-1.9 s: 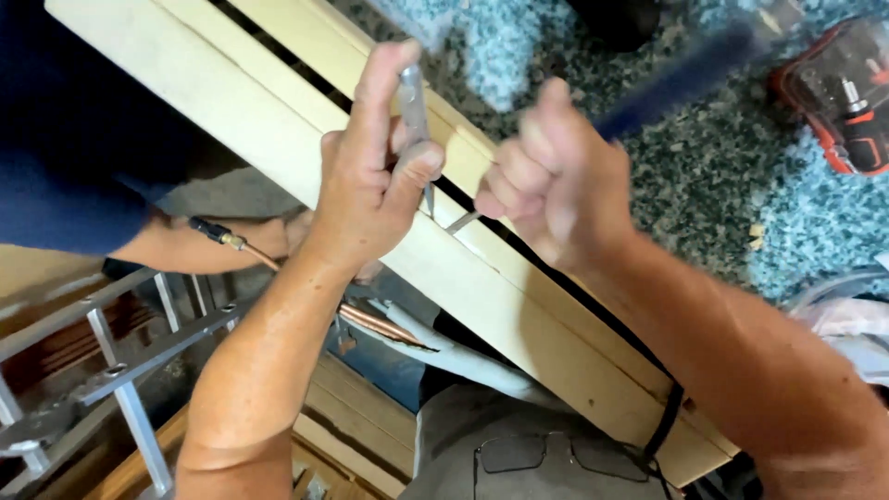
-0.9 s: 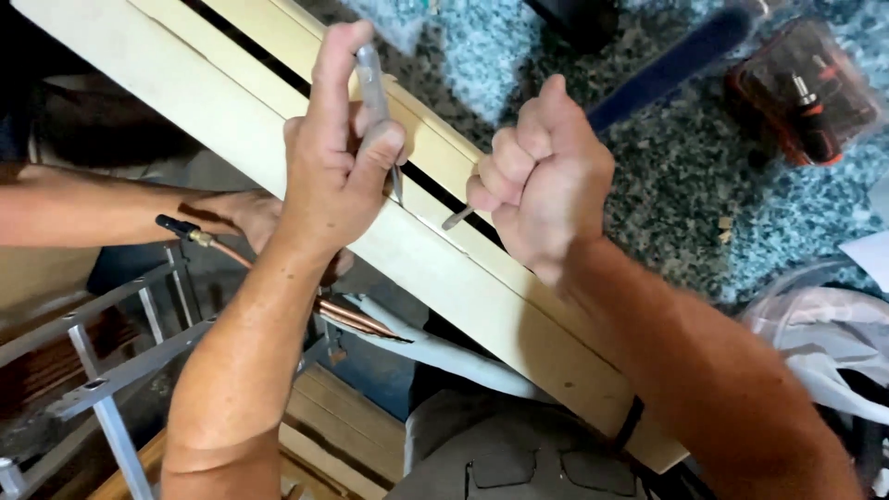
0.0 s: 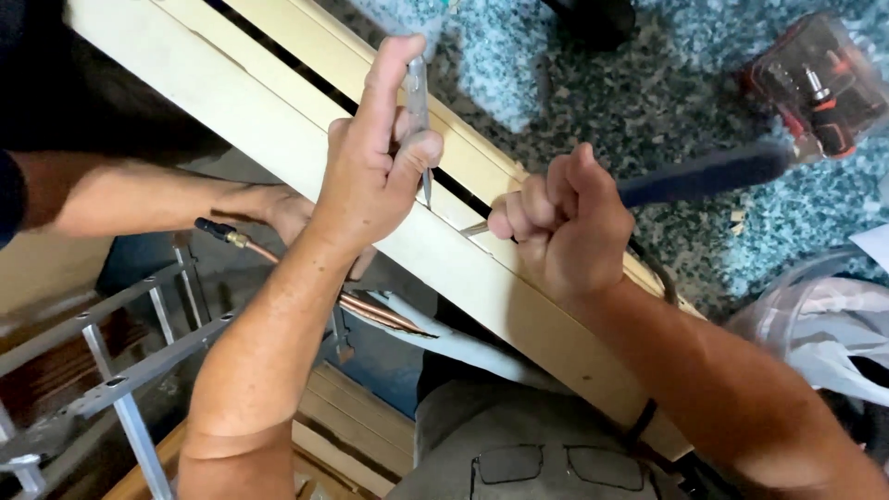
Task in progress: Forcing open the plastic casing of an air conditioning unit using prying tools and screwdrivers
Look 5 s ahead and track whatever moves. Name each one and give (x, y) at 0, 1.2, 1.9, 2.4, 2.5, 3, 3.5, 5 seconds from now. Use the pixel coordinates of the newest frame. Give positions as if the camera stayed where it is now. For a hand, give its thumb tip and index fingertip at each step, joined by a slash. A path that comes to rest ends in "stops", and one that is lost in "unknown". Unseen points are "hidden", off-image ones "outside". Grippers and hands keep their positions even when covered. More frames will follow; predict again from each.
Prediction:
small clear-handled screwdriver: (420, 118) (392, 101) (471, 144) (488, 150) (492, 157) (483, 158) (481, 153) (463, 164)
large blue-handled screwdriver: (642, 190) (629, 151) (624, 151) (612, 140) (611, 137) (611, 139) (626, 149) (719, 266)
left hand: (436, 144)/(412, 40) (407, 95)/(364, 8) (489, 151)/(475, 71) (509, 171)/(503, 80) (507, 173)/(513, 96) (495, 183)/(481, 102) (492, 182)/(479, 80) (505, 174)/(484, 99)
right hand: (589, 158)/(573, 215) (556, 137)/(563, 191) (563, 127)/(561, 191) (546, 122)/(552, 183) (545, 121)/(553, 184) (546, 119)/(546, 191) (587, 111)/(565, 189) (677, 229)/(647, 277)

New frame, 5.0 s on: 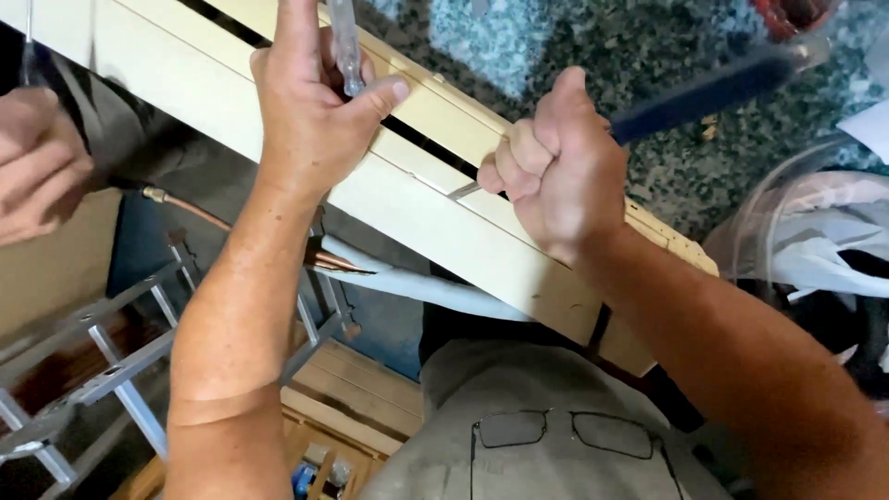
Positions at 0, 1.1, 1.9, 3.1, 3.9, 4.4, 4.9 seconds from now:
small clear-handled screwdriver: (347, 58) (353, 69) (352, 75) (373, 76) (389, 72) (331, 44) (477, 175)
large blue-handled screwdriver: (632, 125) (673, 155) (724, 214) (646, 416) (632, 420) (677, 385) (694, 365)
left hand: (406, 71)/outside (406, 69)/outside (405, 76)/outside (435, 145)/outside (446, 138)/outside (357, 57)/outside (524, 195)/(485, 179)
right hand: (578, 86)/(564, 158) (629, 112)/(613, 184) (655, 175)/(628, 252) (563, 382)/(577, 359) (550, 381)/(578, 367) (611, 334)/(597, 345) (627, 322)/(605, 334)

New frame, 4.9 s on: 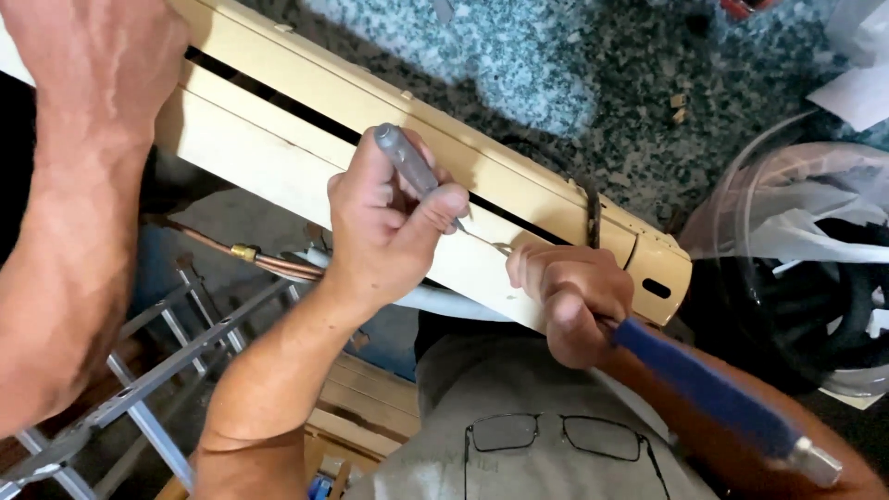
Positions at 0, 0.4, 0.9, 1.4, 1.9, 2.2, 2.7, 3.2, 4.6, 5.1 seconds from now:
small clear-handled screwdriver: (420, 175) (438, 174) (466, 171) (498, 149) (485, 194) (485, 244) (433, 224) (442, 281) (432, 286) (431, 289)
large blue-handled screwdriver: (635, 339) (640, 337) (649, 326) (657, 312) (659, 283) (663, 279) (662, 278) (666, 267) (614, 120) (592, 144)
left hand: (462, 190)/(431, 178) (476, 183)/(441, 185) (499, 188)/(460, 184) (516, 179)/(478, 167) (514, 201)/(488, 197) (504, 230)/(503, 229) (472, 222)/(455, 219) (484, 265)/(463, 255) (470, 270)/(452, 254) (469, 273)/(452, 254)
right hand: (564, 301)/(560, 318) (565, 299)/(565, 319) (567, 286)/(573, 313) (583, 280)/(568, 305) (583, 243)/(578, 293) (577, 237)/(584, 298) (575, 240)/(574, 293) (608, 246)/(585, 283) (567, 96)/(545, 174) (543, 117)/(522, 182)

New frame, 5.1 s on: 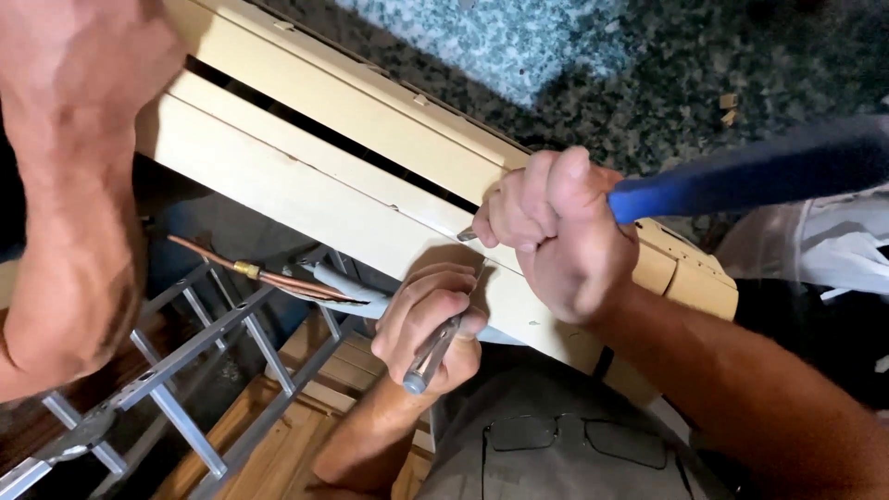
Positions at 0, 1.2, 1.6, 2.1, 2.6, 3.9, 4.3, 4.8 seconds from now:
small clear-handled screwdriver: (442, 339) (417, 326) (410, 331) (414, 332) (413, 326) (416, 340) (387, 323) (341, 205)
large blue-handled screwdriver: (639, 199) (591, 154) (604, 265) (613, 162) (562, 104) (579, 324) (559, 360) (559, 376)
left hand: (485, 325)/(467, 297) (460, 313)/(451, 288) (455, 314)/(447, 288) (458, 313)/(450, 286) (455, 308)/(450, 286) (457, 317)/(453, 294) (428, 313)/(424, 288) (386, 214)/(381, 209)
right hand: (582, 166)/(550, 230) (509, 150)/(525, 211) (515, 244)/(553, 288) (532, 140)/(551, 212) (475, 147)/(512, 168) (478, 295)/(503, 317) (455, 334)/(496, 334) (455, 348)/(501, 341)

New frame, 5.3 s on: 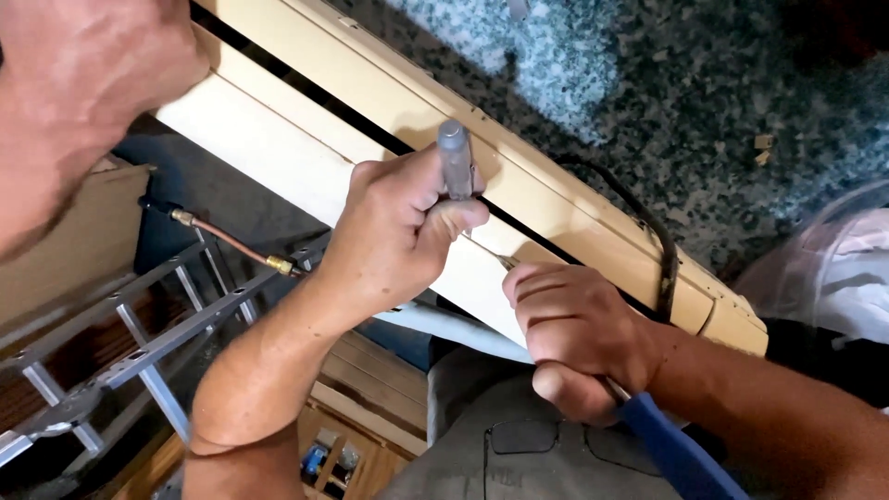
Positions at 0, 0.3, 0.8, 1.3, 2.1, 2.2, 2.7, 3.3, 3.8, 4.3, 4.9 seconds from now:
small clear-handled screwdriver: (457, 169) (493, 163) (456, 273) (438, 318) (431, 321) (430, 319) (430, 316) (413, 314) (410, 317) (403, 316) (412, 314)
large blue-handled screwdriver: (643, 415) (644, 415) (648, 409) (634, 414) (761, 204) (709, 149) (594, 94) (591, 102) (581, 213) (544, 305) (630, 259)
left hand: (486, 207)/(475, 189) (520, 197)/(475, 201) (488, 258)/(474, 253) (485, 293)/(464, 270) (476, 284)/(458, 268) (478, 285)/(460, 266) (478, 285)/(460, 266) (459, 287)/(450, 271) (458, 288)/(446, 267) (446, 284)/(440, 266) (452, 268)/(440, 263)
right hand: (538, 381)/(561, 366) (541, 382)/(565, 366) (541, 367)/(567, 358) (537, 381)/(552, 362) (687, 169)/(653, 247) (633, 115)/(601, 210) (493, 91)/(513, 163) (500, 113)/(516, 163) (473, 173)/(505, 238) (431, 267)/(465, 291) (505, 201)/(499, 216)

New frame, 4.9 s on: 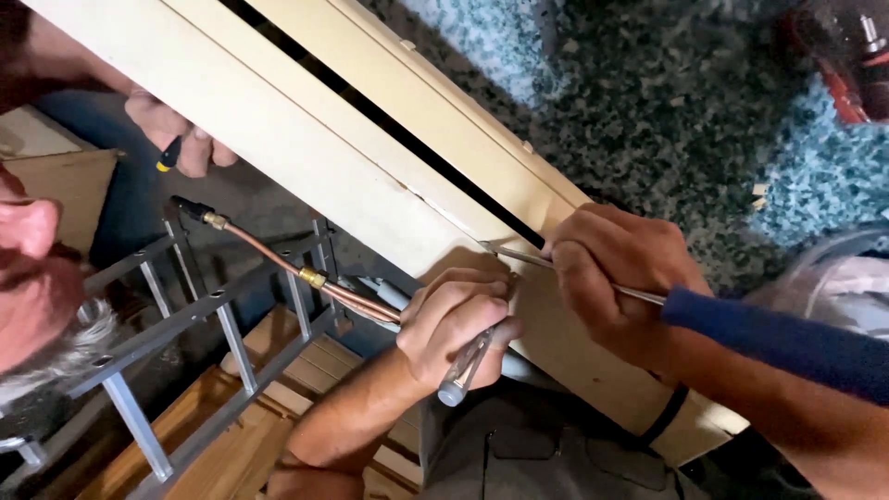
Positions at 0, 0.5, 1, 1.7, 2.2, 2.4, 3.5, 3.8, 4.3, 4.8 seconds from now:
small clear-handled screwdriver: (474, 353) (478, 354) (460, 324) (448, 120) (490, 128) (498, 132) (519, 145) (513, 157) (534, 158) (576, 163)
large blue-handled screwdriver: (690, 310) (612, 402) (636, 382) (633, 360) (619, 370) (623, 373) (654, 342) (657, 345) (662, 325) (665, 335)
left hand: (517, 309)/(503, 303) (526, 342)/(510, 306) (515, 312)/(499, 292) (471, 148)/(460, 168) (503, 147)/(468, 162) (514, 159)/(469, 169) (543, 120)/(569, 108) (545, 136)/(543, 125) (573, 150)/(562, 143) (591, 135)/(542, 191)
right hand: (566, 243)/(549, 254) (516, 308)/(552, 320) (540, 296)/(544, 294) (543, 282)/(555, 291) (535, 280)/(576, 308) (541, 280)/(585, 322) (553, 262)/(556, 291) (558, 270)/(562, 300) (553, 260)/(578, 297) (558, 261)/(575, 295)

